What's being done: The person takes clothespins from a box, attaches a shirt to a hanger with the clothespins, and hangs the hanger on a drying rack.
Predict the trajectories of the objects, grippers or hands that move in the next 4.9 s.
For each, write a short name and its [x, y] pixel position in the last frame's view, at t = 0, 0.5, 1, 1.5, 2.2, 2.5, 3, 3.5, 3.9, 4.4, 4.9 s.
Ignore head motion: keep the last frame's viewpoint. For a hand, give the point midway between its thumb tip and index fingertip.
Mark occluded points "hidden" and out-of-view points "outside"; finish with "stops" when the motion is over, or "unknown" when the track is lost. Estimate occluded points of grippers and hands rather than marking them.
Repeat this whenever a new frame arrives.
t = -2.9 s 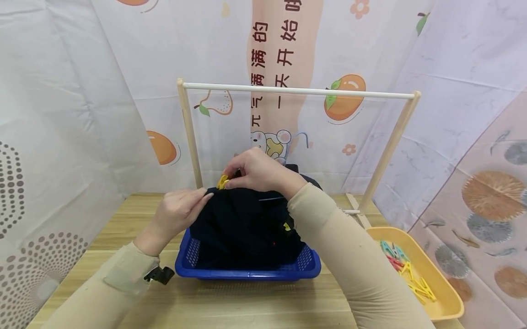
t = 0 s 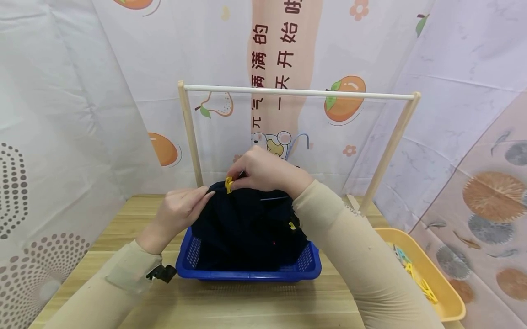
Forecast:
blue wire hanger: [288, 156] [288, 157] [286, 156] [286, 147] [275, 168] stops
right hand: [226, 186] [225, 187] [225, 182] [238, 174] [267, 171] [280, 172] [293, 173] [305, 179] [317, 182] [334, 185] [349, 189]

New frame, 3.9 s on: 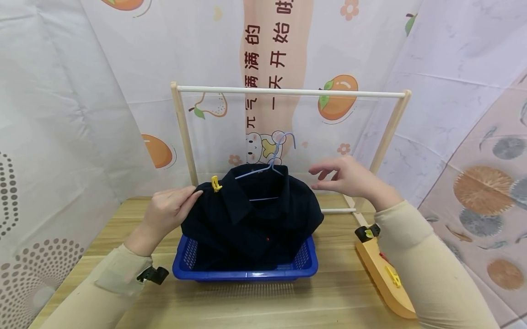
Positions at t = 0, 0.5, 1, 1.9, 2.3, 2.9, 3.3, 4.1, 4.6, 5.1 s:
right hand: [311, 181] [328, 183] [343, 187] [362, 195] [365, 201] [372, 209] [378, 217] [388, 233] [391, 246] [397, 255]

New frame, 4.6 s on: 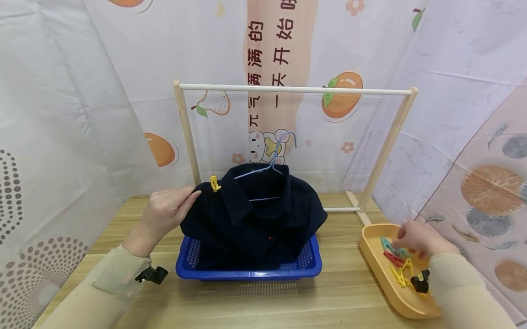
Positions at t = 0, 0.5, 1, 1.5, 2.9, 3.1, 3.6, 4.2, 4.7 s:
right hand: [396, 246] [402, 255] [398, 257] [396, 254] [399, 262] [400, 264] [407, 272] [412, 270] [406, 260]

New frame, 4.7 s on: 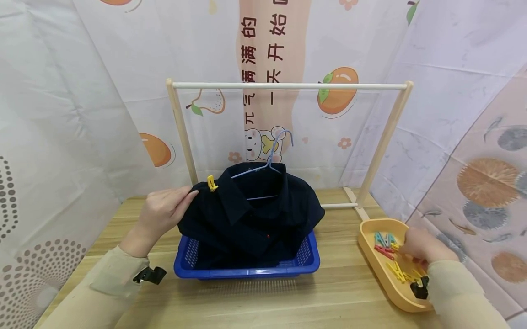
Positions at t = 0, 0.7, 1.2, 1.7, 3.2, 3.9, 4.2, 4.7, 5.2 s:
blue wire hanger: [268, 165] [268, 165] [266, 160] [261, 151] stops
yellow clothespin: [212, 184] [212, 183] [207, 180] [198, 176] stops
yellow clothespin: [396, 247] [399, 236] [395, 223] [388, 213] [370, 188] [359, 174] [355, 167] [350, 161] [346, 158]
left hand: [191, 195] [190, 195] [186, 194] [178, 190] stops
right hand: [404, 255] [401, 238] [397, 228] [392, 217] [376, 189] [366, 175] [361, 168] [356, 162] [351, 158]

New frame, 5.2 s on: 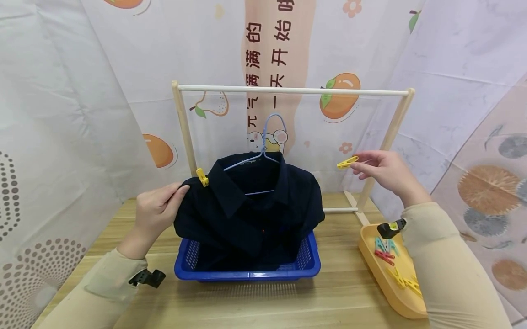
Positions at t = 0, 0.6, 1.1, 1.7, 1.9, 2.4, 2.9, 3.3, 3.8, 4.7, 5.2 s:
yellow clothespin: [348, 162] [343, 159] [333, 158] [322, 159] [318, 159] [310, 161] [305, 161] stops
right hand: [353, 162] [348, 159] [339, 157] [326, 157] [322, 158] [315, 158] [309, 160] [306, 162] [306, 164] [305, 166] [308, 162]

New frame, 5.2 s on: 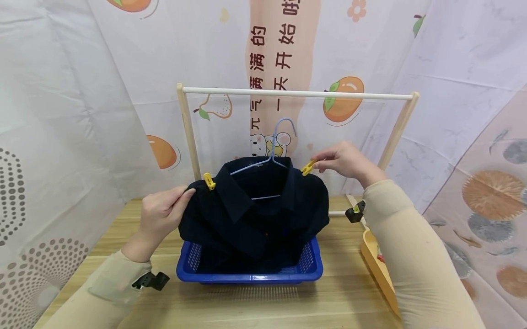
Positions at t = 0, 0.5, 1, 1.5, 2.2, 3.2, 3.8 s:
yellow clothespin: [308, 167] [306, 173] [303, 172] [304, 169] [305, 167] [307, 164] [295, 158]
right hand: [312, 165] [309, 170] [306, 169] [305, 167] [307, 164] [312, 162] [326, 168]

